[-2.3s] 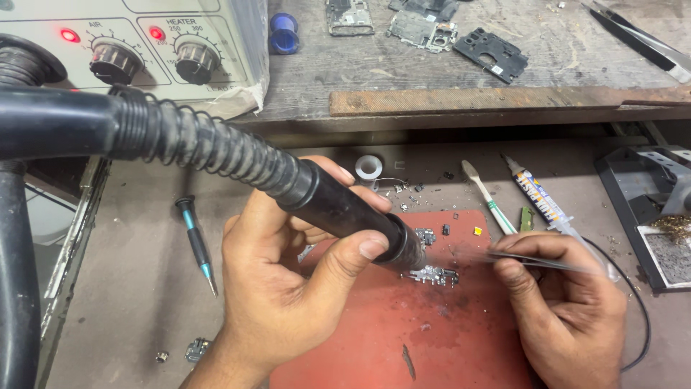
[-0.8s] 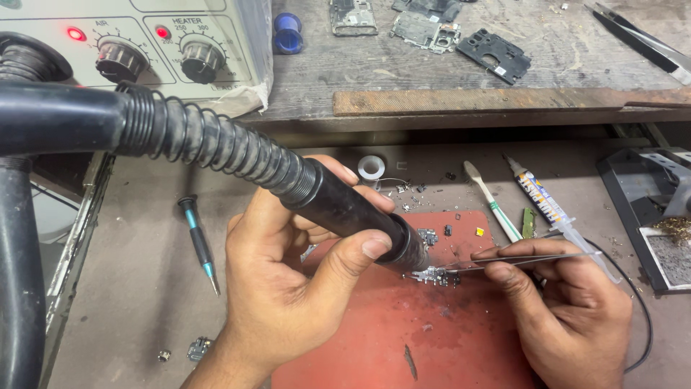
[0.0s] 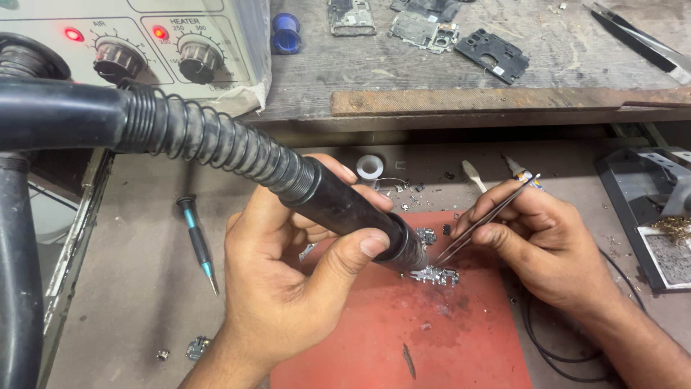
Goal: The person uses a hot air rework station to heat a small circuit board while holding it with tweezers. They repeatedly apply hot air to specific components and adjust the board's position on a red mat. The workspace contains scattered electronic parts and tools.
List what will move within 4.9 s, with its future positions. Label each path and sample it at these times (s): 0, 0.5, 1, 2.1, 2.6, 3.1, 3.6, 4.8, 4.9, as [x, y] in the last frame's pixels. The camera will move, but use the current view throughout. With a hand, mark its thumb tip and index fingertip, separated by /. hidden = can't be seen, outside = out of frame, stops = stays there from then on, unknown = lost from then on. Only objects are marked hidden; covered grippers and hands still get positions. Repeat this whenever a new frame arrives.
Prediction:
black hot air gun: [331, 203] [332, 202] [331, 202] [308, 194] [308, 193] [311, 194] [310, 193] [315, 197] [315, 197]
metal tweezers: [488, 218] [485, 219] [483, 219] [478, 218] [479, 219] [485, 217] [511, 243] [508, 291] [507, 291]
left hand: [377, 234]/[345, 172] [377, 234]/[348, 173] [379, 235]/[347, 174] [353, 221]/[321, 170] [355, 221]/[322, 166] [358, 222]/[326, 171] stops
right hand: [481, 231]/[476, 220] [477, 233]/[471, 223] [474, 234]/[468, 224] [474, 232]/[467, 221] [476, 232]/[467, 218] [482, 230]/[473, 215] [496, 251]/[501, 240] [485, 284]/[498, 292] [482, 284]/[494, 289]

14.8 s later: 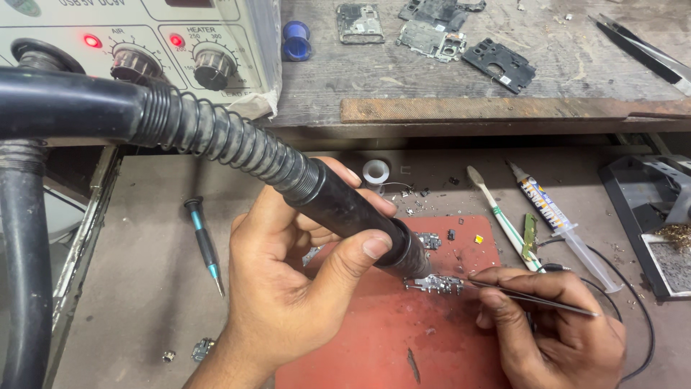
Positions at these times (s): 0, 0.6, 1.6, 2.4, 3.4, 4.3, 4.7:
metal tweezers: [518, 295] [513, 290] [517, 292] [514, 289] [519, 280] stops
right hand: [492, 289]/[506, 288] [488, 287]/[500, 279] [491, 289]/[504, 279] [493, 287]/[498, 276] [505, 280]/[514, 273] stops

